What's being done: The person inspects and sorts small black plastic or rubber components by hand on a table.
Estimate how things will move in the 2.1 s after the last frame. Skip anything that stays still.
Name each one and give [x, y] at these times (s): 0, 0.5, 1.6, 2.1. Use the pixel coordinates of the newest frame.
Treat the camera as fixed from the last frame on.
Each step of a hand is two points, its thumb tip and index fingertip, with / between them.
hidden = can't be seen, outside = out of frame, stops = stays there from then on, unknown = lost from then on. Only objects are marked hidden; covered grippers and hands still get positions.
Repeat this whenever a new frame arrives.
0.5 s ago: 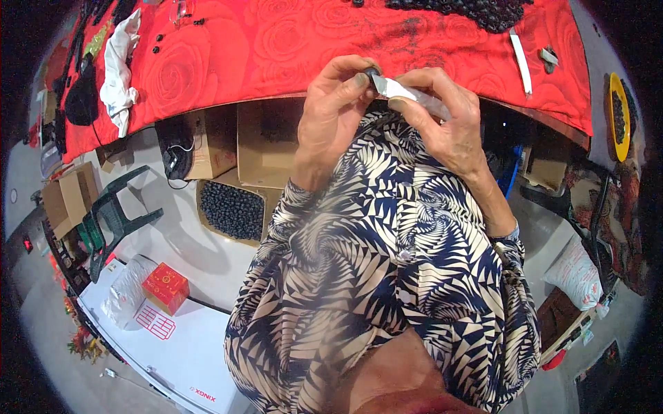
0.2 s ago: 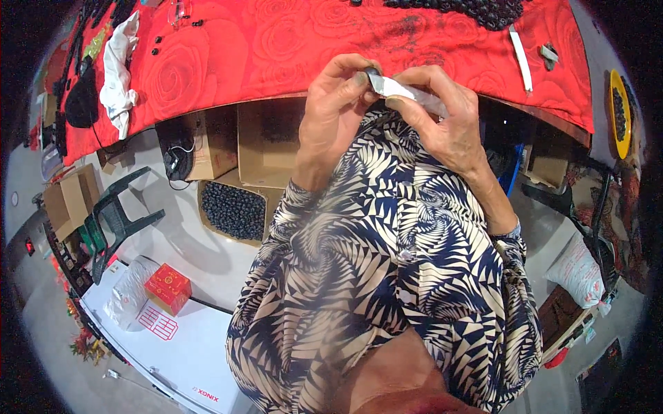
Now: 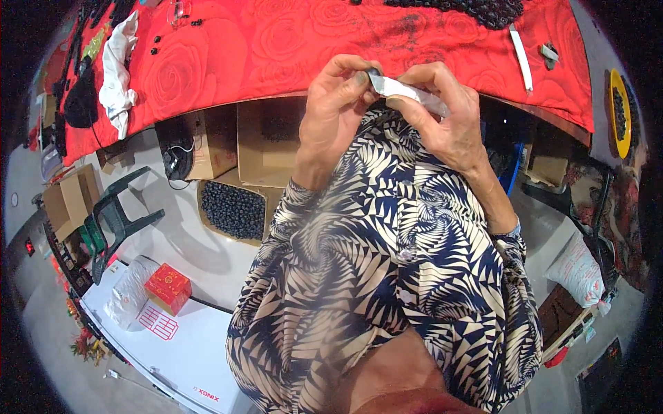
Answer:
small knife with white wrapped handle: [405, 92] [449, 39] [428, 58] [431, 57]
left hand: [359, 73]/[361, 64] [354, 83]/[367, 67] outside outside
right hand: [396, 100]/[406, 81] [449, 48]/[457, 38] [424, 71]/[417, 50] [429, 68]/[421, 49]

